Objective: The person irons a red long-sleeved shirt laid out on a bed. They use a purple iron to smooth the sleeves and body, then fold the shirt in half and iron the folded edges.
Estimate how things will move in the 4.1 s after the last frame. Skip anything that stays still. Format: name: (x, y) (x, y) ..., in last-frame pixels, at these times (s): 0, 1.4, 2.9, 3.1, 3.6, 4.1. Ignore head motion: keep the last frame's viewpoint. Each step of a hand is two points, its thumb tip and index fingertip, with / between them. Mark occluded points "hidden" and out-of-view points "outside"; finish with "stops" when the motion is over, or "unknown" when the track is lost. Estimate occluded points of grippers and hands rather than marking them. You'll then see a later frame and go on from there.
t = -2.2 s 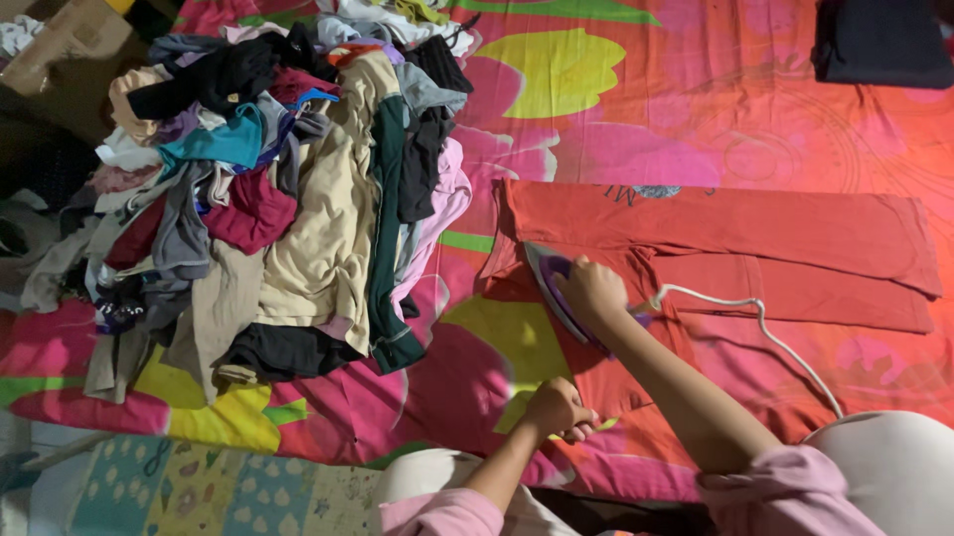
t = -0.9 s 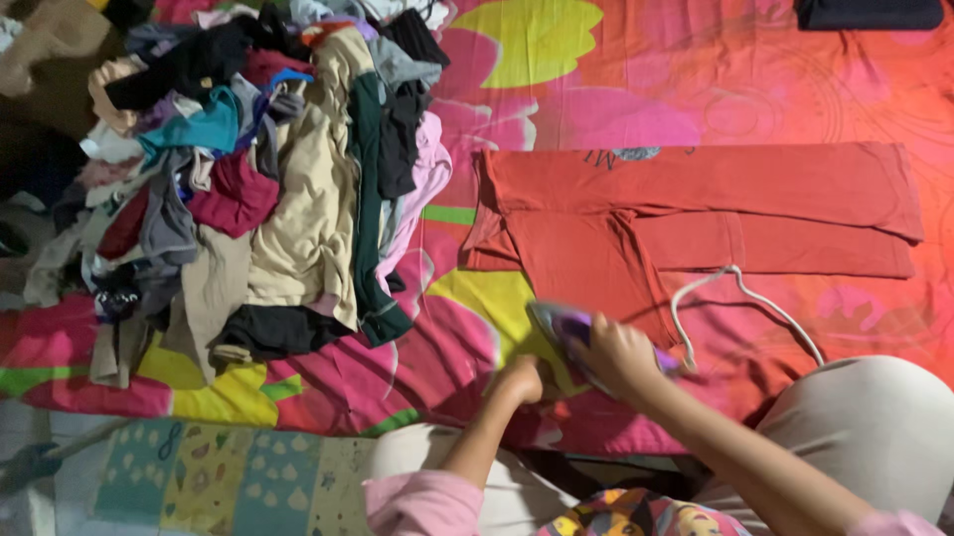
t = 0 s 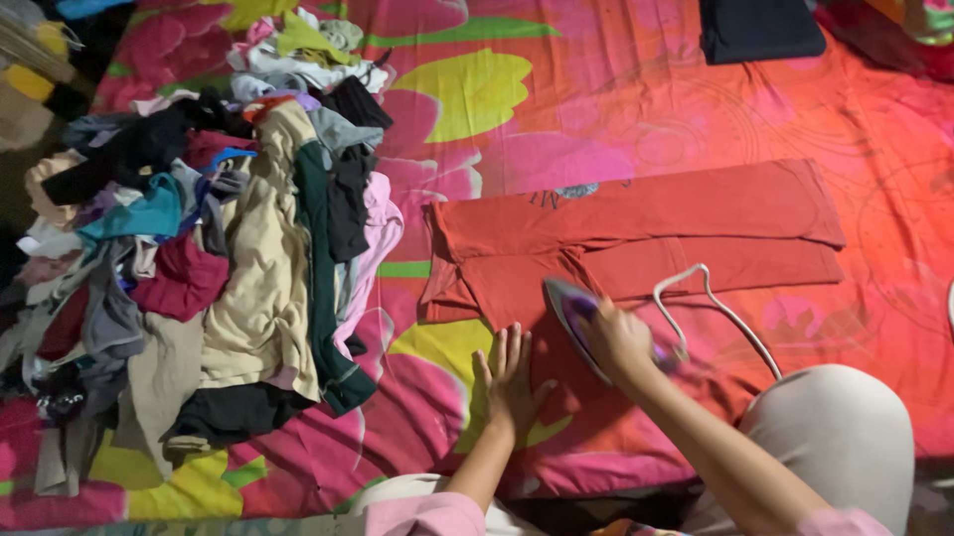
purple iron: (587, 329) (607, 339) (572, 297) (616, 338) (577, 315) (544, 290)
left hand: (554, 381)/(524, 330) (555, 383)/(522, 332) (559, 401)/(522, 342) (554, 395)/(526, 340) (563, 407)/(526, 344) (562, 401)/(529, 342)
right hand: (577, 320)/(605, 318) (596, 324)/(621, 326) (562, 284)/(589, 283) (605, 328)/(636, 324) (571, 305)/(599, 298) (535, 281)/(560, 273)

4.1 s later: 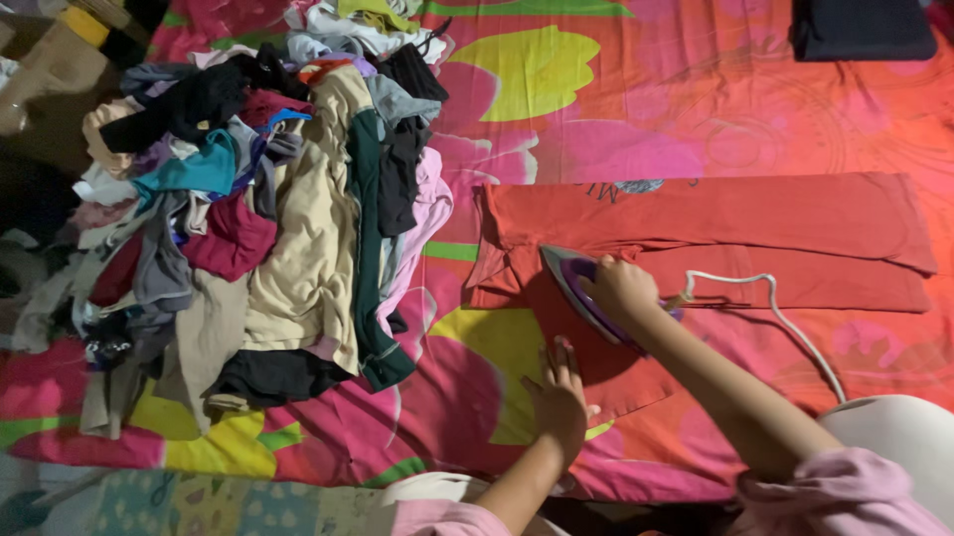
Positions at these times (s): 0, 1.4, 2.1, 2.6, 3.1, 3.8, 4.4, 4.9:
purple iron: (589, 290) (583, 324) (551, 294) (550, 301) (583, 381) (653, 353) (696, 386) outside
red shirt: (683, 250) (675, 259) (681, 250) (676, 256) (684, 279) stops
left hand: (598, 406)/(568, 342) (505, 239)/(496, 243) (504, 231)/(497, 238) (497, 237)/(482, 232) (530, 302)/(518, 282) (521, 352)/(500, 318) (514, 408)/(530, 377) (538, 439)/(550, 422)
right hand: (581, 280)/(607, 273) (575, 319)/(603, 312) (539, 295)/(568, 291) (538, 298)/(568, 291) (560, 387)/(588, 376) (633, 360)/(658, 336) (687, 412)/(691, 372) (939, 334)/outside

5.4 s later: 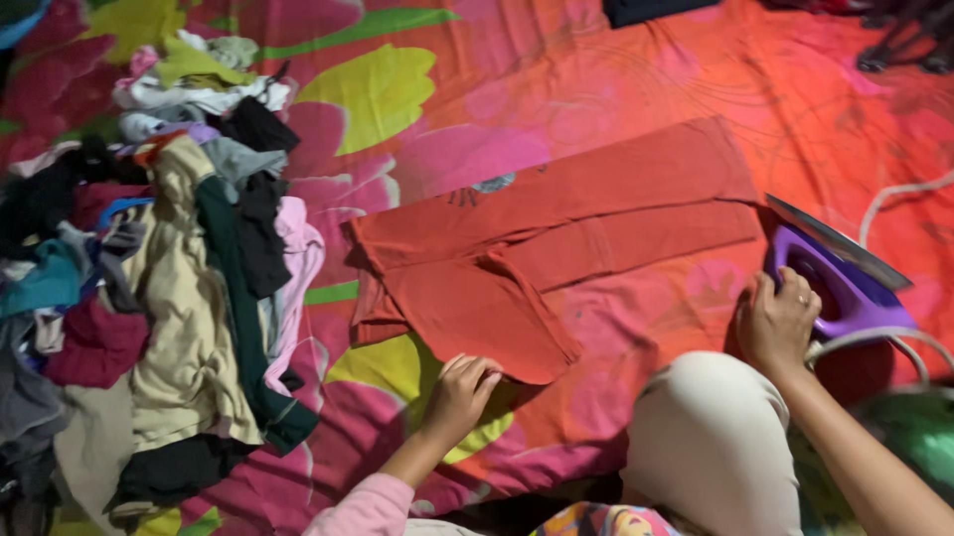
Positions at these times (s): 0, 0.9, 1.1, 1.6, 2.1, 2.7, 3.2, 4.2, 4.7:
purple iron: (838, 280) (838, 280) (838, 280) (838, 280) (838, 280) (838, 280) (693, 218) (507, 249) (490, 247)
red shirt: (537, 247) (556, 229) (552, 227) (547, 228) (545, 229) (566, 238) (566, 226) (538, 221) (524, 221)
left hand: (497, 375)/(493, 373) (580, 172)/(578, 174) (577, 164)/(576, 166) (571, 177)/(568, 177) (594, 203)/(575, 172) (556, 264)/(547, 222) (394, 227)/(370, 238) (388, 227)/(371, 233) (389, 233)/(369, 233)
right hand: (745, 299)/(761, 275) (581, 247)/(596, 259) (586, 239)/(603, 252) (583, 240)/(596, 232) (600, 261)/(606, 248) (783, 311)/(795, 296) (660, 207)/(678, 191) (489, 240)/(510, 221) (474, 235)/(495, 218)

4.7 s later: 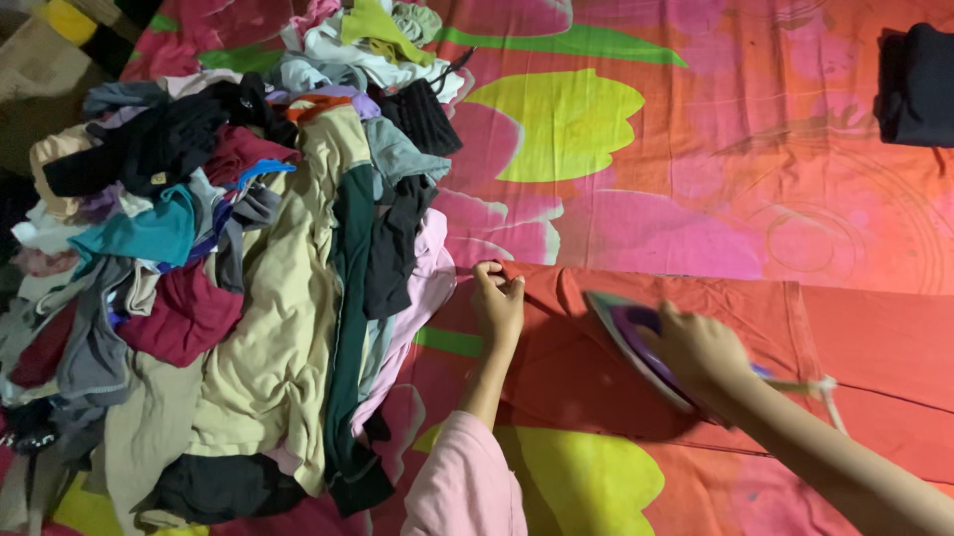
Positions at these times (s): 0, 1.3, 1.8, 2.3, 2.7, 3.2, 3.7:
purple iron: (656, 350) (734, 363) (773, 365) (809, 389) (806, 389) (805, 368) (876, 433)
left hand: (522, 274)/(499, 266) (633, 336)/(607, 283) (642, 343)/(613, 287) (640, 343)/(612, 289) (638, 343)/(610, 288) (633, 344)/(606, 290) (628, 335)/(604, 287)
right hand: (639, 327)/(669, 312) (715, 337)/(747, 335) (748, 333)/(784, 338) (789, 353)/(825, 366) (782, 343)/(815, 357) (784, 326)/(817, 339) (829, 404)/(865, 399)

